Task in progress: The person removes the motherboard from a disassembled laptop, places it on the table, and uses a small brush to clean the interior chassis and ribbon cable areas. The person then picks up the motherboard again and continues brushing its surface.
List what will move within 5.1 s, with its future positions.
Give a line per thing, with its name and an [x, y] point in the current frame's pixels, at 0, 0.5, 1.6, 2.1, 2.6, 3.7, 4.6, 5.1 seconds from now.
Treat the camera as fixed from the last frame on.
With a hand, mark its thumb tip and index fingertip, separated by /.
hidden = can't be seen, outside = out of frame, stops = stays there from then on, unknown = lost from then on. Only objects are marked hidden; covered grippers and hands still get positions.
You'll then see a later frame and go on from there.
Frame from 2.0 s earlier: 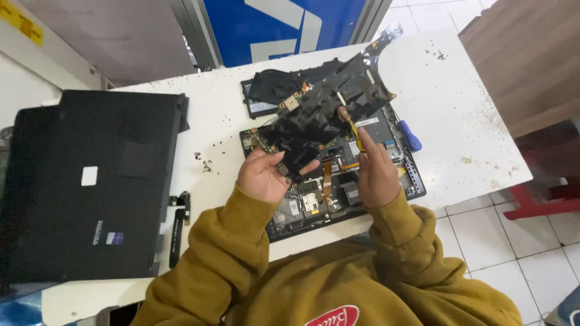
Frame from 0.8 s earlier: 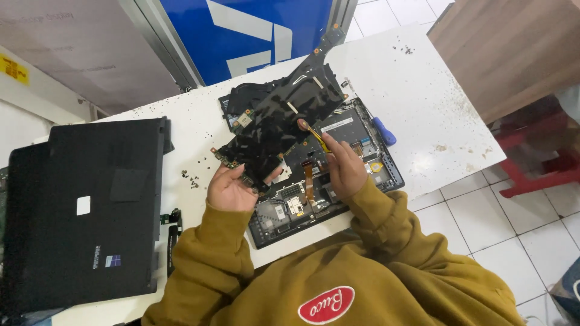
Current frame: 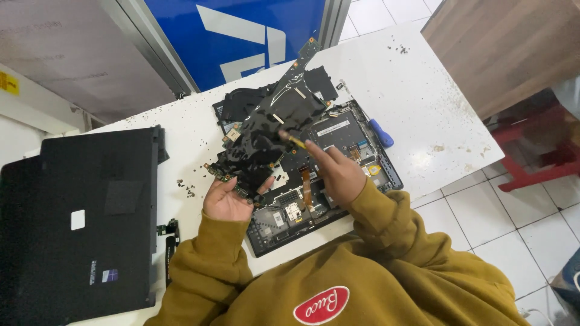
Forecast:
laptop motherboard: [269, 129] [276, 136] [277, 138] [273, 129] [269, 131] [276, 145] [306, 150] [291, 151]
yellow toothbrush: [300, 144] [315, 129] [313, 133] [355, 106] [331, 124] [315, 123] [360, 113] [364, 109]
left hand: [238, 183]/[238, 156] [243, 186]/[243, 159] [246, 185]/[247, 158] [236, 184]/[234, 156] [235, 179]/[232, 154] [244, 185]/[241, 162] [259, 214]/[274, 192] [250, 212]/[212, 171]
right hand: [323, 163]/[307, 145] [333, 150]/[322, 130] [331, 152]/[319, 133] [364, 130]/[361, 109] [346, 144]/[338, 125] [332, 143]/[320, 122] [367, 111]/[339, 100] [350, 120]/[343, 100]

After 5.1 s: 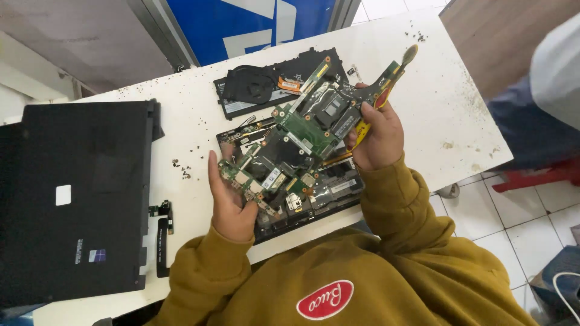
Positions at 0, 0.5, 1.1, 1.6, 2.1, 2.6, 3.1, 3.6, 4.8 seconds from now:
laptop motherboard: [299, 138] [289, 140] [282, 167] [281, 167] [278, 167] [275, 177] [264, 184] [284, 150] [272, 79]
yellow toothbrush: [382, 98] [364, 109] [351, 139] [351, 137] [370, 121] [324, 158] [326, 171] [344, 143] [317, 61]
left hand: [251, 199]/[213, 153] [239, 188]/[235, 173] [234, 201]/[229, 196] [236, 205]/[231, 200] [235, 199]/[228, 196] [219, 209]/[217, 198] [197, 220]/[199, 203] [197, 204]/[222, 178] [266, 211]/[269, 189]
right hand: [366, 108]/[360, 86] [354, 119]/[348, 109] [362, 159]/[357, 142] [365, 158]/[359, 138] [382, 142]/[380, 120] [342, 157]/[324, 144] [340, 176]/[324, 154] [344, 156]/[336, 126] [318, 91]/[307, 53]

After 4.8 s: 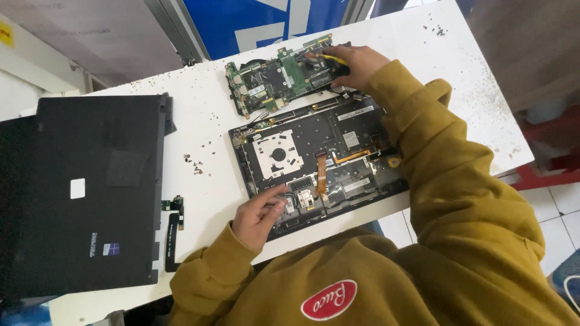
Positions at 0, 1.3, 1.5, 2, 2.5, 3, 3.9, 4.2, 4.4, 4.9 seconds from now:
yellow toothbrush: [333, 59] [401, 125] [399, 124] [398, 136] [406, 117] [339, 90] [336, 105] [342, 100] [338, 103] [376, 96]
left hand: [280, 207]/[283, 185] [297, 217]/[285, 191] [298, 221]/[283, 195] [292, 232]/[279, 202] stops
right hand: [334, 88]/[323, 51] [399, 131]/[405, 122] [398, 134]/[404, 122] [399, 144]/[404, 131] [405, 124]/[409, 114] [332, 94]/[357, 106] [341, 118]/[335, 113] [340, 113]/[338, 107] [335, 116]/[333, 107] [385, 117]/[381, 84]

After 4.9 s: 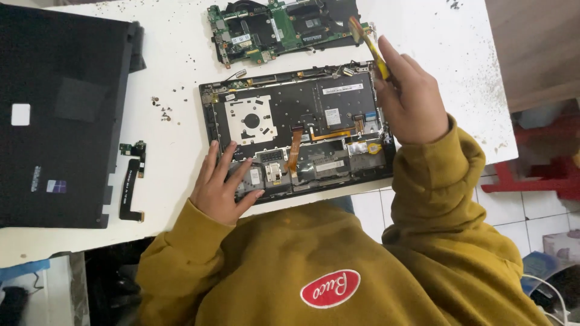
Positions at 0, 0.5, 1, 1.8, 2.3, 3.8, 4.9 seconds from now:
yellow toothbrush: [375, 53] [334, 115] [313, 107] [333, 104] [341, 117] [338, 132] [393, 127]
orange ribbon cable: [295, 150] [295, 150] [295, 150] [295, 150] [295, 150] [300, 146] [305, 168]
left hand: [261, 190]/[252, 160] [263, 190]/[252, 160] [261, 189]/[250, 160] [262, 191]/[249, 155] [263, 192]/[247, 158] [305, 175]/[307, 155] [296, 177]/[306, 170]
right hand: [382, 80]/[384, 38] [348, 134]/[339, 114] [326, 131]/[317, 109] [334, 130]/[329, 108] [351, 145]/[344, 126] [347, 153]/[339, 137] [397, 153]/[397, 133]

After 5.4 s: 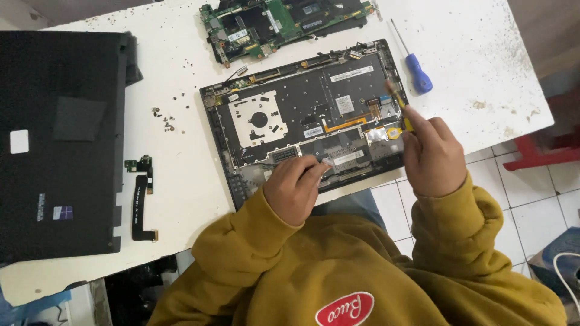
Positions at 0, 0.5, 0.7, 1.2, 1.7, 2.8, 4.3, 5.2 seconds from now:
yellow toothbrush: [402, 106] [373, 107] [370, 116] [413, 101] [403, 93] [410, 118] [415, 147] [429, 160]
orange ribbon cable: [322, 164] [324, 167] [323, 167] [326, 167] [327, 161] [325, 161] [328, 165] [323, 177]
left hand: [317, 174]/[326, 165] [316, 177]/[325, 170] [315, 176]/[326, 169] [312, 178]/[325, 171] [338, 198]/[326, 166] [331, 190]/[325, 165] [332, 192]/[327, 169] [315, 194]/[320, 181]
right hand: [409, 133]/[408, 109] [380, 132]/[374, 109] [374, 136]/[367, 115] [419, 125]/[417, 102] [414, 116]/[408, 100] [425, 146]/[417, 125] [419, 174]/[417, 153] [433, 182]/[430, 160]

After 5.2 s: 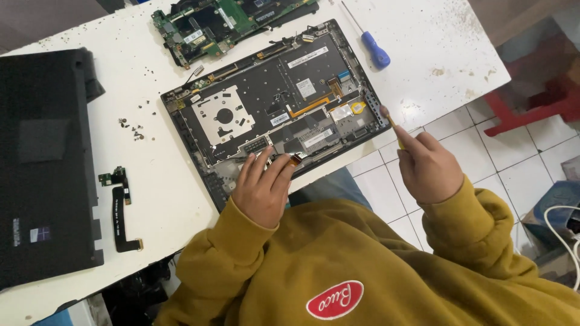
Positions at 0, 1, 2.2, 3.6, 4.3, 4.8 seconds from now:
yellow toothbrush: [396, 130] [357, 118] [330, 145] [314, 155] [313, 172] [327, 153]
orange ribbon cable: [295, 160] [293, 166] [281, 162] [276, 129] stops
left hand: [290, 179]/[293, 165] [286, 180]/[293, 170] [280, 181]/[286, 167] [254, 182]/[258, 172] [264, 179]/[262, 168] [268, 180]/[264, 168]
right hand: [403, 150]/[397, 130] [370, 143]/[361, 123] [348, 167]/[335, 148] [334, 174]/[321, 160] [338, 187]/[321, 174] [349, 172]/[337, 158]

